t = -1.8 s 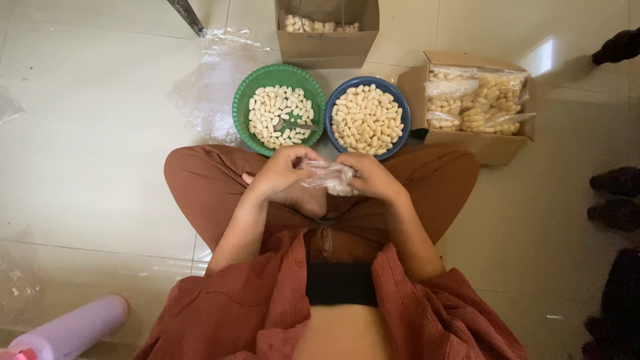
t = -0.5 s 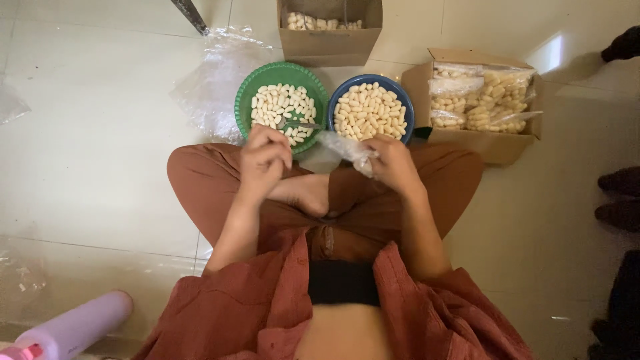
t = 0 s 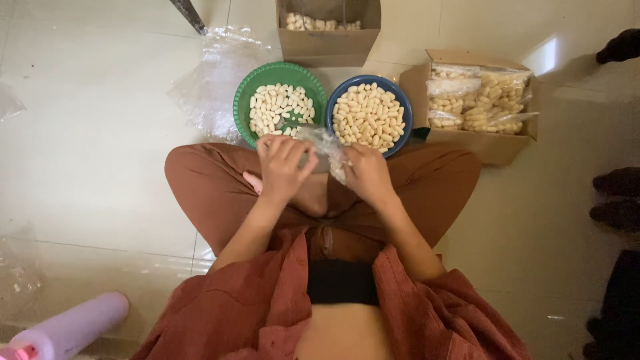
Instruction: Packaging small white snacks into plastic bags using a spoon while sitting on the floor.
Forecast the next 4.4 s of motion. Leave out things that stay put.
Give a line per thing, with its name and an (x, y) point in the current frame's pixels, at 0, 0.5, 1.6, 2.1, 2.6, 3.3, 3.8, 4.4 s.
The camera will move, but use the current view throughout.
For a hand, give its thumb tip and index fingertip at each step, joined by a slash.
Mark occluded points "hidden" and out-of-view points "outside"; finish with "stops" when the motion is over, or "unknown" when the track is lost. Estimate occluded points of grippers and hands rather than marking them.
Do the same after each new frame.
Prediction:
clear plastic bag of white snacks: (332, 158) (332, 172) (328, 165) (334, 171) (335, 179) (330, 176) (335, 163) (316, 179)
left hand: (311, 149)/(311, 148) (308, 153)/(307, 147) (287, 146)/(286, 139) (312, 166)/(310, 161) (315, 189)/(308, 143) (298, 167)/(295, 128) (335, 161)/(334, 165) (311, 170)/(316, 173)
right hand: (344, 165)/(344, 157) (342, 170)/(337, 165) (354, 166)/(347, 159) (349, 175)/(338, 168) (346, 180)/(339, 176) (337, 169)/(325, 183) (343, 128)/(341, 125) (364, 142)/(357, 143)

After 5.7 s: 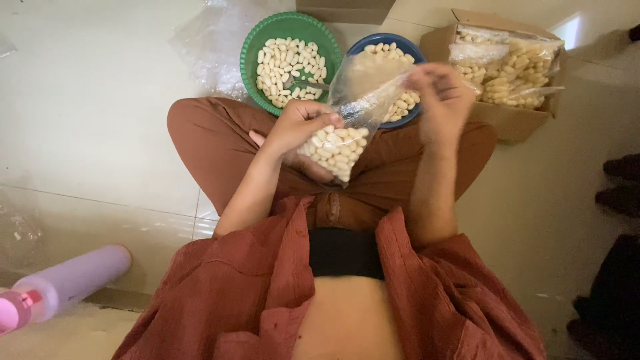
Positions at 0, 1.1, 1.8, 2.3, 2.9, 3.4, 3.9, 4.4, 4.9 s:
clear plastic bag of white snacks: (344, 130) (349, 104) (346, 108) (342, 117) (342, 104) (348, 93) (340, 87) (332, 104) (336, 142)
left hand: (337, 118)/(341, 121) (333, 103)/(336, 99) (324, 109)/(313, 121) (320, 117)/(328, 113) (333, 108)/(333, 117) (332, 104)/(313, 116) (325, 111)/(320, 97) (321, 115)/(323, 103) (316, 115)/(330, 108)
right hand: (412, 72)/(418, 70) (377, 92)/(370, 94) (367, 109)/(380, 99) (375, 123)/(352, 114) (362, 105)/(354, 112) (368, 105)/(374, 88) (358, 110)/(355, 106) (357, 119)/(350, 107) (365, 114)/(355, 103)

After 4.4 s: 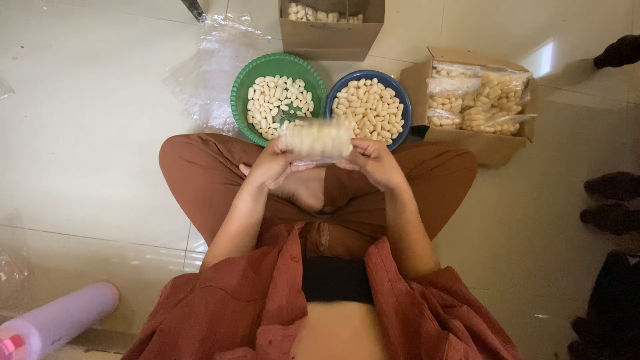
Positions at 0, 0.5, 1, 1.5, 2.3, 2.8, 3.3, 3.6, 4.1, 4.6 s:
clear plastic bag of white snacks: (318, 140) (322, 177) (319, 167) (324, 131) (329, 134) (318, 150) (333, 116) (325, 64) outside outside
left hand: (308, 150)/(310, 139) (302, 152)/(315, 145) (295, 159)/(311, 157) (311, 141)/(310, 141) (308, 151)/(300, 130) (304, 143)/(303, 120) (326, 128)/(311, 102) (323, 91)/(311, 58) outside (308, 25)/outside
right hand: (342, 154)/(335, 143) (349, 149)/(338, 140) (334, 159)/(331, 140) (337, 146)/(346, 145) (332, 160)/(336, 126) (343, 158)/(329, 132) (344, 99)/(331, 103) (341, 88)/(349, 54) (336, 6)/outside (321, 2)/outside

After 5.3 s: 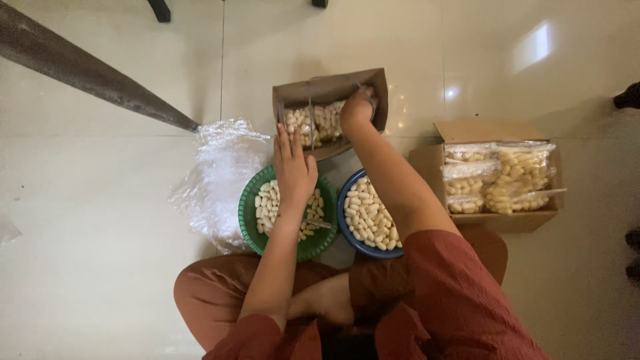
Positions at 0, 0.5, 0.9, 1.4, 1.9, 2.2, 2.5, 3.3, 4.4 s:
empty clear plastic bag: hidden hidden hidden hidden (213, 198) (202, 204) (275, 255) (369, 304) (370, 286)
left hand: (307, 157)/(296, 130) (287, 183)/(279, 160) (242, 189)/(227, 173) (246, 196)/(231, 181) (235, 213)/(236, 208) (227, 234)/(220, 222) (280, 310)/(276, 305) (330, 320)/(326, 304) (333, 291)/(330, 285)
right hand: (349, 113)/(356, 99) (321, 125)/(323, 110) (293, 217)/(279, 210) (294, 257)/(282, 253) (298, 258)/(287, 256) (309, 252)/(298, 248) (300, 265)/(303, 238) (395, 305)/(389, 306) (370, 299)/(364, 306)

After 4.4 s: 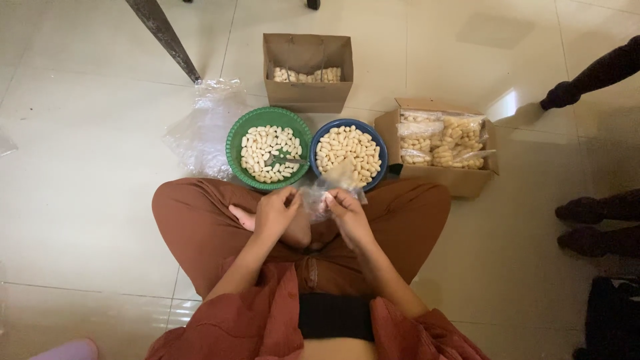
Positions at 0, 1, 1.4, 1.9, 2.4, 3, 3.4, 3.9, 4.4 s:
empty clear plastic bag: (330, 190) (338, 215) (301, 195) (312, 199) (319, 213) (332, 233) (321, 229) (322, 236) (323, 236)
left hand: (299, 197)/(297, 195) (325, 219)/(328, 216) (313, 189)/(312, 208) (302, 193)/(308, 194) (310, 208)/(315, 198) (320, 235)/(330, 237) (309, 222)/(325, 217) (307, 250)/(325, 251) (300, 245)/(324, 249)
right hand: (328, 196)/(322, 200) (344, 177)/(338, 187) (321, 194)/(321, 179) (333, 200)/(328, 200) (324, 197)/(333, 212) (320, 211)/(328, 217) (315, 205)/(317, 213) (308, 200)/(311, 211) (309, 198)/(308, 209)

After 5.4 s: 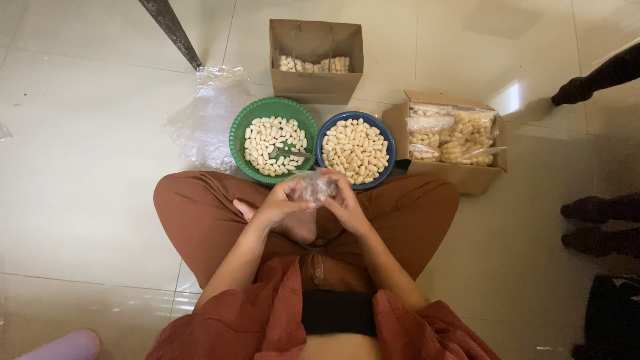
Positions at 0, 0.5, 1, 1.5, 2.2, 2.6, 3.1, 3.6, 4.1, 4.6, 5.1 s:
empty clear plastic bag: (313, 187) (323, 189) (315, 177) (315, 174) (312, 179) (315, 195) (322, 181) (318, 181) (324, 197) (322, 197) (318, 195)
left hand: (323, 203)/(300, 197) (312, 187)/(318, 181) (325, 199)/(313, 187) (304, 187)/(302, 178) (291, 184)/(293, 177) (288, 194)/(308, 171) (299, 195)/(311, 171) (318, 197)/(320, 193) (320, 205)/(325, 202) (323, 208)/(328, 203) (304, 197)/(311, 195)
right hand: (318, 196)/(324, 178) (335, 187)/(341, 179) (330, 192)/(339, 193) (326, 194)/(323, 182) (334, 195)/(324, 168) (326, 188)/(325, 177) (331, 191)/(334, 173) (327, 188)/(324, 190) (328, 205)/(330, 189) (330, 198)/(328, 182) (341, 188)/(335, 177)

